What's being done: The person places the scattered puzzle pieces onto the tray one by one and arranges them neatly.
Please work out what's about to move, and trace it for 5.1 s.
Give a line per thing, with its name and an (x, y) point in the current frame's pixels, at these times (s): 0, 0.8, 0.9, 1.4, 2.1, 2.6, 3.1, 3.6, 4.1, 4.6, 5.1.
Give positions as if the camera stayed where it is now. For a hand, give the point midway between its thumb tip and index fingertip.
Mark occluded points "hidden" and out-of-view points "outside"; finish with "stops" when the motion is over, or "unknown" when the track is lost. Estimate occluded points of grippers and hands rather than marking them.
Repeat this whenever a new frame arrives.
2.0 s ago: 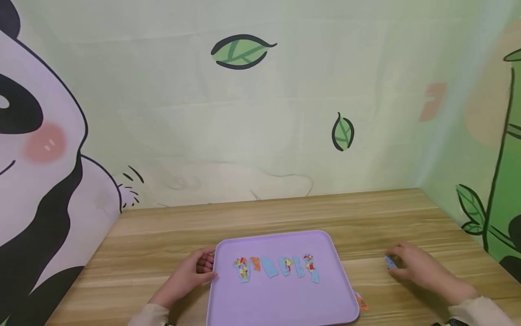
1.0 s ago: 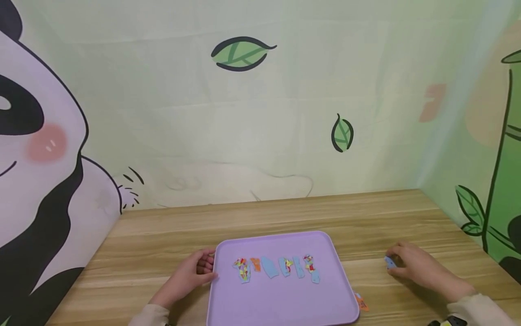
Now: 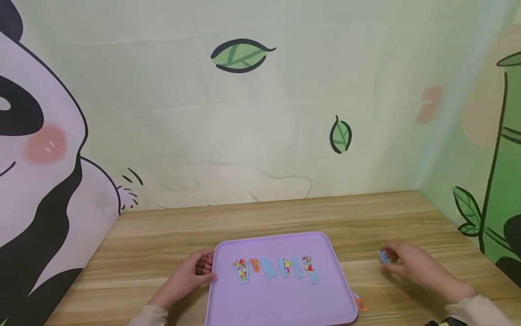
light blue puzzle piece with red marks: (384, 257) (357, 256) (352, 256) (334, 262) (309, 278) (297, 292) (295, 298) stops
right hand: (367, 253) (342, 252) (338, 252) (322, 256) (299, 271) (289, 283) (287, 290) (286, 290) (289, 286) (296, 275) (306, 267)

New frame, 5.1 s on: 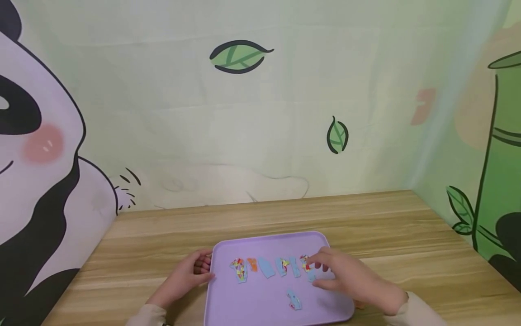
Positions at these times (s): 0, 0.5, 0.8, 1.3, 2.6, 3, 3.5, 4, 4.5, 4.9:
orange puzzle piece: (359, 305) (359, 305) (359, 305) (359, 305) (359, 305) (359, 305) (359, 305) (359, 305) (356, 296) (357, 295)
right hand: (303, 265) (320, 261) (327, 262) (335, 270) (337, 284) (338, 285) (343, 288) (344, 287) (338, 284) (338, 285)

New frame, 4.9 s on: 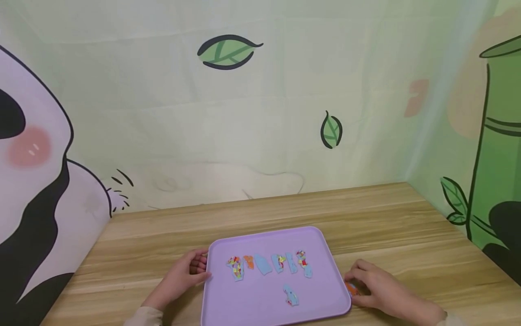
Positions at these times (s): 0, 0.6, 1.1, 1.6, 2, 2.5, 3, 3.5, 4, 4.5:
orange puzzle piece: (353, 290) (355, 288) (355, 287) (355, 283) (352, 276) (335, 277) (320, 284) (312, 291) stops
right hand: (335, 280) (340, 281) (341, 279) (342, 277) (338, 270) (322, 270) (309, 276) (301, 282) stops

